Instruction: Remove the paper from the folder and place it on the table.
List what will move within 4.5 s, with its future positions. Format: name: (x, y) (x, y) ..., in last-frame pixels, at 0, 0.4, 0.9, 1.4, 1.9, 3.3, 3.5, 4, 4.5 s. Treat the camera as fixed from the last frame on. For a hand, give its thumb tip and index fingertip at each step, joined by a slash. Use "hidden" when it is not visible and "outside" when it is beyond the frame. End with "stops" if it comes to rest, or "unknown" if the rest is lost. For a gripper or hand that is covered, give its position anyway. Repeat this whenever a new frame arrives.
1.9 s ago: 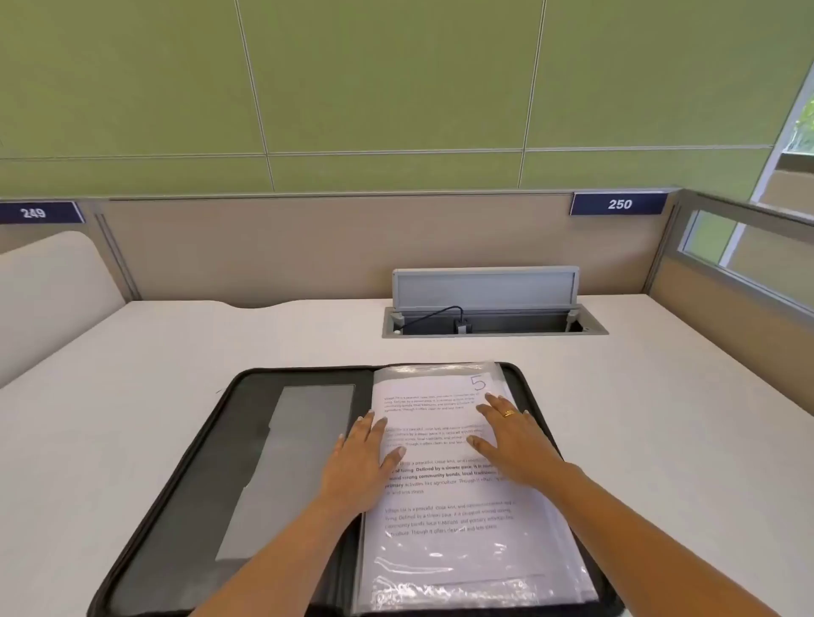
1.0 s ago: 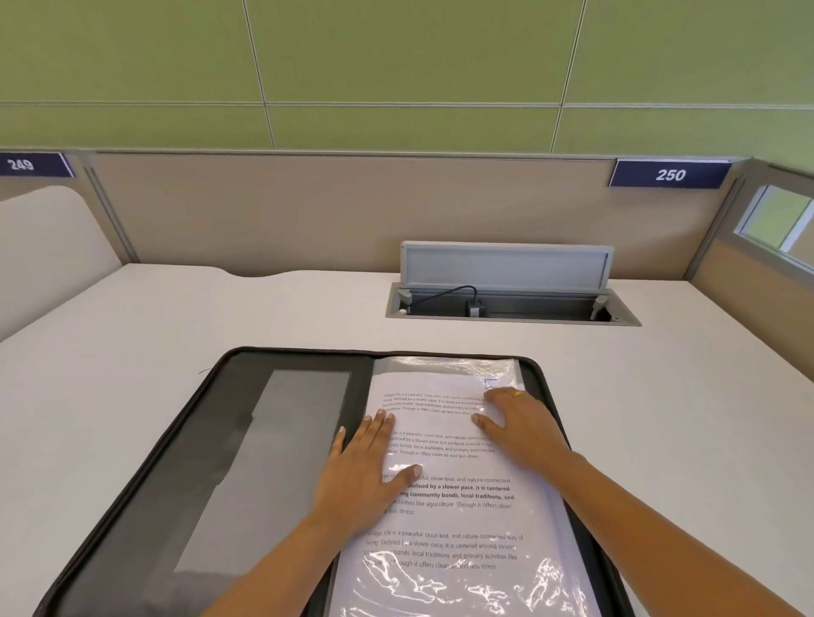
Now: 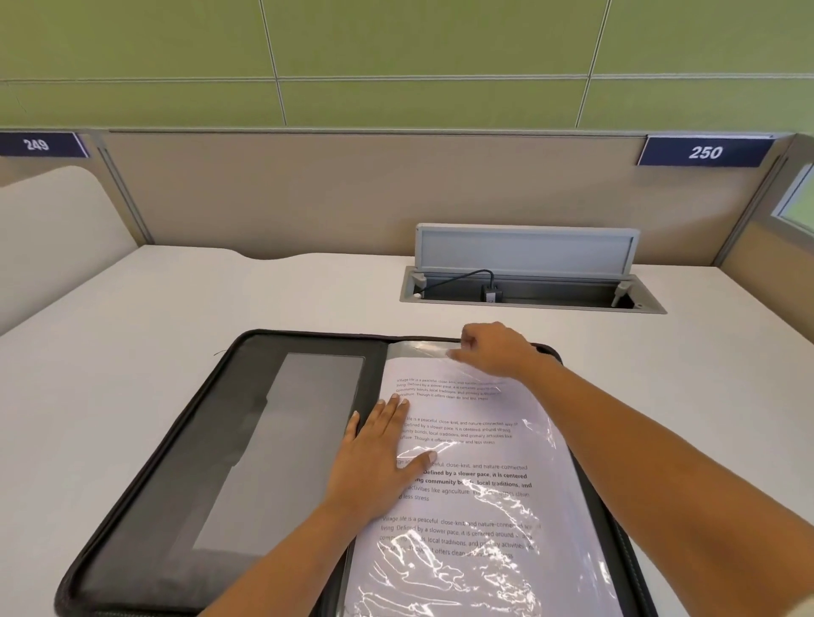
printed sheet marked 5: (468, 477) (468, 477) (466, 474) (468, 467) (466, 400) (447, 361) (445, 342) (439, 255) (440, 202)
left hand: (432, 454)/(404, 388) (430, 448)/(403, 389) (431, 446)/(404, 389) (433, 450)/(404, 388) (417, 405)/(398, 374) (393, 298)/(391, 301) (392, 282)/(393, 285) (379, 194)/(380, 197) (375, 207)/(366, 210)
right hand: (451, 347)/(463, 347) (463, 356)/(466, 346) (469, 357)/(469, 349) (471, 340)/(469, 345) (474, 287)/(475, 281) (488, 302)/(494, 305) (489, 284)/(491, 287) (479, 252)/(483, 250) (494, 218)/(491, 221)

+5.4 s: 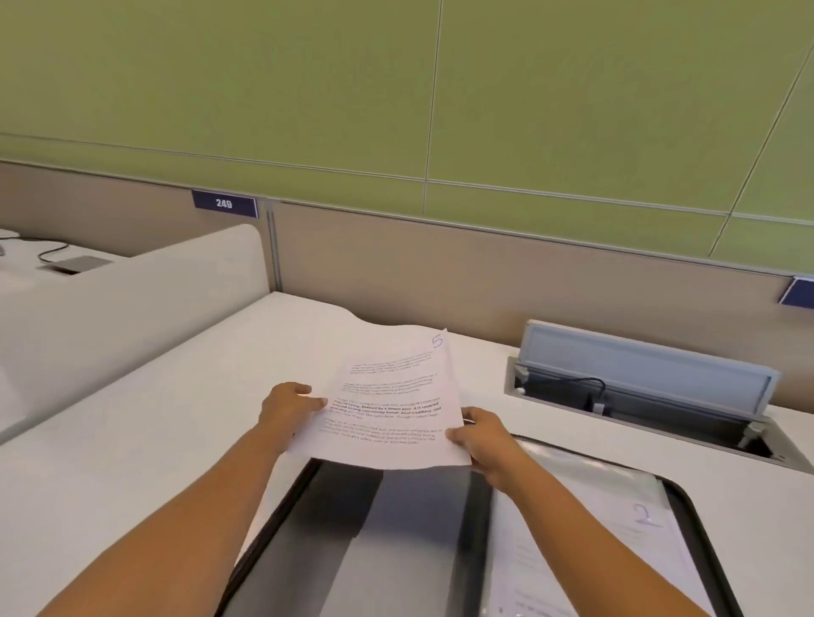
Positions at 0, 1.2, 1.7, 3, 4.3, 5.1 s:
printed sheet marked 5: (388, 399) (264, 346) (263, 329) (268, 318) stops
left hand: (326, 400)/(310, 391) (219, 371)/(217, 358) (219, 360)/(213, 342) (228, 359)/(220, 338) (420, 529)/(410, 484) (470, 575)/(446, 513)
right hand: (450, 433)/(444, 419) (248, 388)/(271, 369) (244, 365)/(268, 349) (234, 350)/(266, 343) (558, 604)/(621, 586) outside/(640, 583)

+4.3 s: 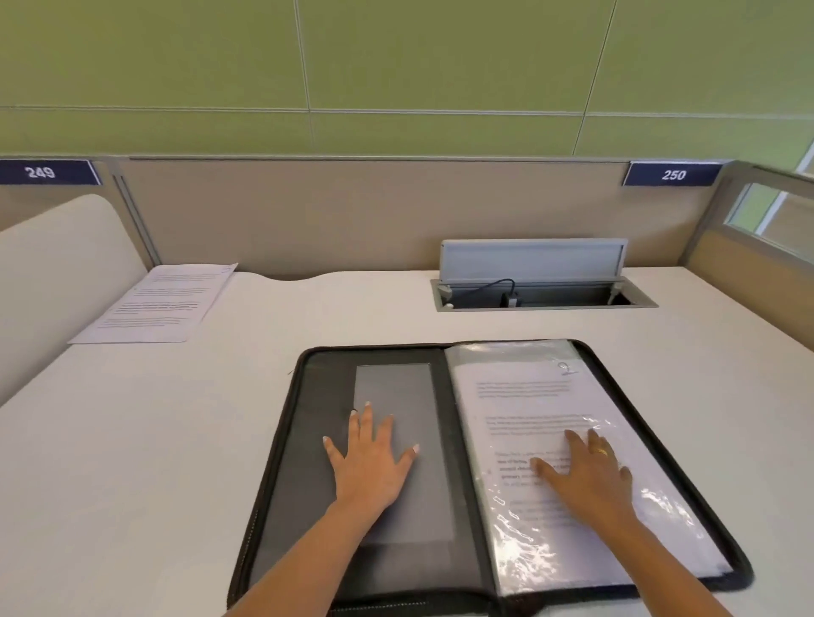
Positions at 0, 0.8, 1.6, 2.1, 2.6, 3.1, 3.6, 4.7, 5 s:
clear plastic sleeve: (562, 452) (562, 452) (526, 421) (440, 406) (406, 414) (362, 434) (350, 440) stops
left hand: (414, 441)/(390, 410) (465, 458)/(430, 421) (469, 438)/(439, 406) (523, 374)/(482, 347) (430, 405)/(425, 378) (368, 351)/(349, 342) (487, 392)/(467, 369) (496, 363)/(480, 340) (493, 363)/(479, 339)
right hand: (534, 451)/(570, 421) (554, 455)/(581, 415) (563, 443)/(595, 395) (506, 442)/(490, 397) (536, 426)/(531, 422) (530, 435)/(521, 419) (560, 377)/(558, 353) (546, 350)/(541, 330) (514, 351)/(506, 325)

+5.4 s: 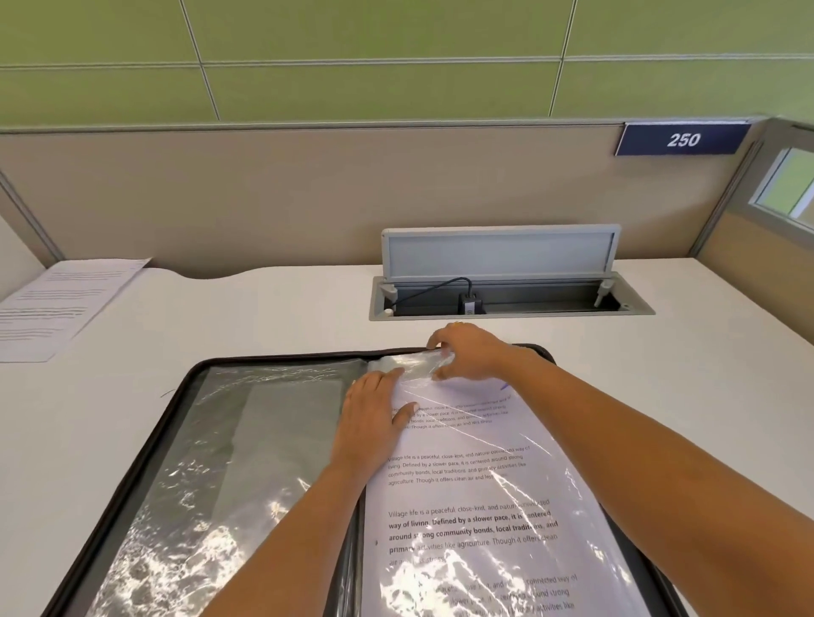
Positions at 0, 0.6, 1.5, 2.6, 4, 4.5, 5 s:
printed sheet marked 2: (483, 509) (482, 504) (466, 419) (447, 365) (404, 278) (219, 362) (26, 344)
left hand: (413, 398)/(398, 363) (414, 397)/(395, 354) (419, 396)/(398, 353) (388, 332)/(365, 311) (339, 283)/(335, 278) (143, 380)/(139, 378) outside
right hand: (428, 373)/(428, 346) (456, 361)/(451, 364) (446, 300)/(454, 285) (477, 284)/(484, 280) (467, 294)/(470, 297) (298, 377)/(293, 366) (104, 363)/(108, 352)

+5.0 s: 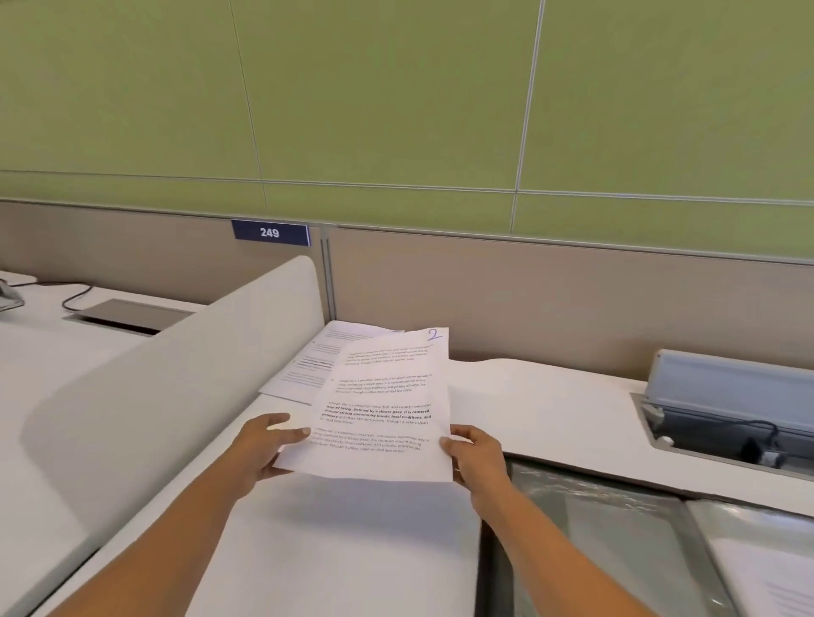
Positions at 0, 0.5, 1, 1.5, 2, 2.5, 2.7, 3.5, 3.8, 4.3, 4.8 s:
printed sheet marked 2: (378, 407) (330, 398) (319, 388) (317, 380) stops
clear plastic sleeve: (769, 572) (769, 572) (769, 572) (769, 572) (769, 572) (769, 572) (769, 572) (769, 572) outside outside (585, 609)
left hand: (310, 434)/(294, 418) (252, 418)/(249, 398) (278, 437)/(266, 416) (278, 439)/(271, 417) (286, 439)/(270, 411) (332, 476)/(321, 450) (423, 506)/(414, 476) outside/(590, 597) outside/(590, 608) outside/(760, 582) (610, 605)/(566, 532)
right hand: (443, 442)/(442, 431) (363, 447)/(366, 438) (326, 430)/(323, 426) (345, 433)/(345, 428) (349, 439)/(349, 436) (446, 473)/(436, 468) (558, 518)/(548, 507) outside outside outside outside

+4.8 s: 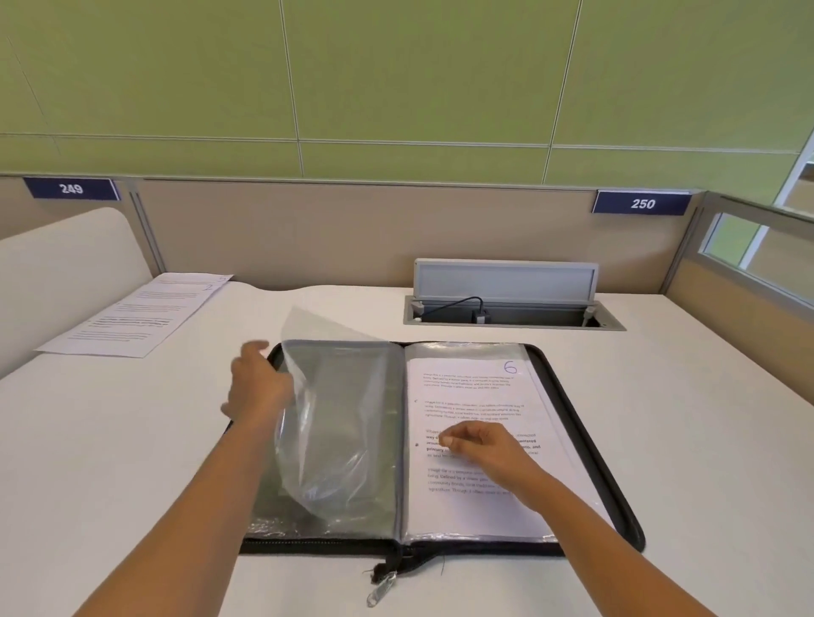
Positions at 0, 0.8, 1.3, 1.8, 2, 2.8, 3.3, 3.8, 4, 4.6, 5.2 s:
printed sheet marked 6: (490, 440) (490, 440) (490, 440) (490, 440) (490, 440) (490, 440) (490, 440) (492, 448) (493, 432) (480, 384) (475, 351)
clear plastic sleeve: (331, 420) (311, 439) stops
left hand: (281, 374)/(263, 343) (422, 385)/(417, 362) (441, 391)/(430, 362) (444, 389)/(431, 363) (447, 387)/(430, 362) (444, 386)/(430, 365) (441, 384)/(430, 363) (440, 384)/(431, 364) (442, 384)/(431, 363) (448, 383)/(432, 363) (449, 382)/(432, 362)
right hand: (441, 438)/(435, 439) (496, 368)/(499, 354) (490, 363)/(503, 342) (479, 362)/(473, 340) (465, 347)/(461, 335) (472, 344)/(465, 348) (476, 366)/(481, 360) (471, 373)/(481, 364) (469, 359)/(477, 354) (484, 321)/(501, 298) (494, 298)/(499, 298)

